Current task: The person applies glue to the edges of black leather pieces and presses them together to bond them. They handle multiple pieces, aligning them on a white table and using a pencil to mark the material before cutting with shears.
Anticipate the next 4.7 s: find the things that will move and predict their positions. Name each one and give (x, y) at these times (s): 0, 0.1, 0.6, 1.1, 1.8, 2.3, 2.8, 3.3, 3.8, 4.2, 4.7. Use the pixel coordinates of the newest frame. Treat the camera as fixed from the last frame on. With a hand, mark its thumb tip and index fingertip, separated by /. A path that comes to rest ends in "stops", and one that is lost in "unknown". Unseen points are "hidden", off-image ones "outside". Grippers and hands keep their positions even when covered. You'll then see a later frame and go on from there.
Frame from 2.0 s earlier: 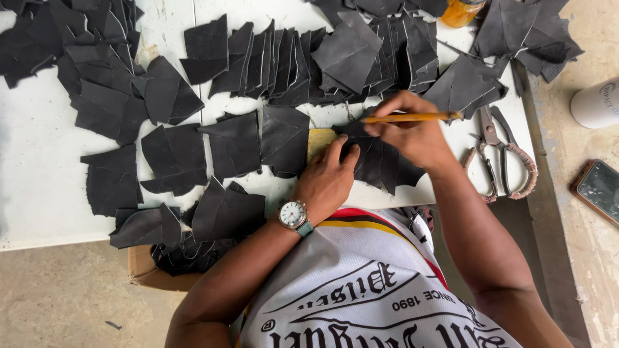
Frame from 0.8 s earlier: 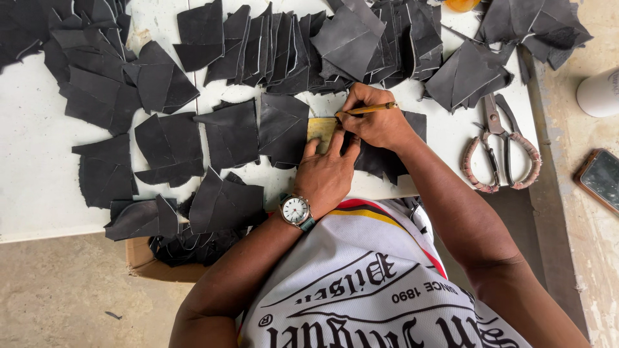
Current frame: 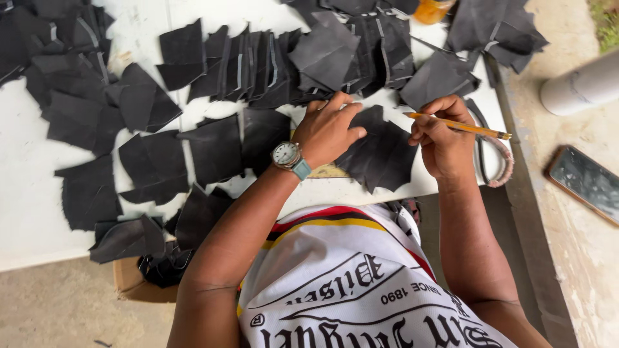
orange pencil: (458, 126) (474, 131) (488, 139) (487, 141) (387, 173) (388, 173) (389, 171) (384, 109) (345, 109) (342, 113) (375, 134)
black leather patchwork panel: (375, 150) (377, 150) (359, 145) (360, 144) (354, 144) (354, 144) (354, 143) (361, 150) (359, 154) (360, 155) (351, 143)
left hand: (363, 133)/(360, 107) (361, 143)/(356, 111) (339, 131)/(334, 110) (343, 129)/(338, 111) (329, 142)/(328, 117) (325, 175)/(324, 151) (332, 173)/(326, 148) (334, 175)/(328, 149) (334, 172)/(326, 145) (333, 173)/(326, 147) (315, 155)/(323, 147)
right hand: (423, 116)/(431, 112) (441, 122)/(447, 117) (456, 126)/(462, 125) (454, 126)/(461, 125) (369, 178)/(362, 156) (370, 178)/(364, 154) (368, 176)/(361, 151) (359, 120)/(360, 111) (324, 125)/(332, 118) (320, 124)/(331, 118) (350, 152)/(352, 141)

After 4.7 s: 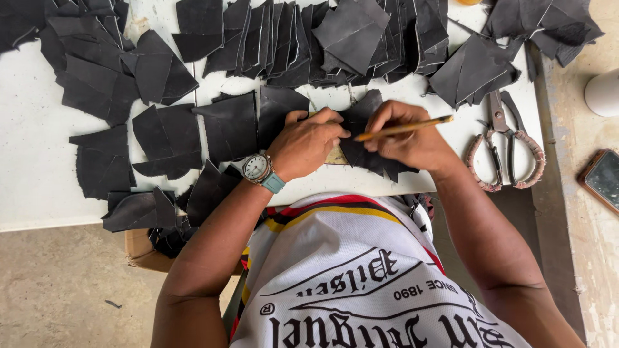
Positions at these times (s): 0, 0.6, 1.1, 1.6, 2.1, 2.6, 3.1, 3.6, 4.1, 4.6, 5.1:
orange pencil: (403, 129) (391, 152) (391, 154) (400, 143) (374, 99) (370, 102) (368, 107) (492, 112) (473, 114) (460, 131) (456, 138)
black leather patchwork panel: (375, 135) (381, 128) (380, 127) (380, 130) (379, 147) (381, 148) (380, 149) (382, 139) (391, 141) (388, 143) (384, 145)
left hand: (336, 144)/(346, 136) (343, 147)/(344, 137) (342, 147)/(344, 138) (343, 147)/(344, 139) (334, 152)/(343, 135) (334, 153)/(343, 138) (335, 154)/(342, 141) (337, 122)/(345, 108) (378, 142)/(375, 95) (373, 141)/(374, 101) (376, 134)/(382, 108)
right hand: (374, 144)/(378, 133) (362, 162)/(369, 159) (359, 161)/(368, 158) (369, 159)/(374, 152) (349, 114)/(354, 108) (345, 113)/(352, 109) (343, 117)/(353, 113) (443, 111)/(458, 101) (444, 145)/(464, 111) (439, 159)/(457, 115) (440, 164)/(448, 130)

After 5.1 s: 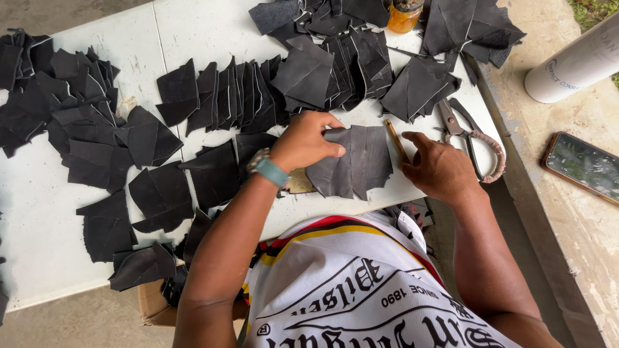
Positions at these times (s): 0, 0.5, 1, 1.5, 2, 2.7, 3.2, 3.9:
orange pencil: (398, 143) (408, 146) (423, 151) stops
black leather patchwork panel: (350, 160) (352, 121) (332, 109) (298, 96) (289, 61) (289, 65) (290, 66) (301, 81)
shears with wrapped handles: (467, 140) (467, 140) (467, 140) (462, 142) (426, 157) (376, 152) (375, 150) (378, 142)
left hand: (340, 152)/(341, 128) (343, 153)/(343, 123) (343, 144)/(348, 125) (319, 142)/(315, 112) (318, 115)/(310, 76) (324, 119)/(321, 85) (325, 117)/(324, 89) (333, 129)/(335, 107)
right hand: (406, 167)/(407, 135) (371, 141)/(374, 117) (419, 125)/(425, 98) (465, 178)/(474, 156) (399, 162)/(397, 175) (349, 169)/(359, 171) (352, 163)/(361, 174) (355, 156)/(363, 161)

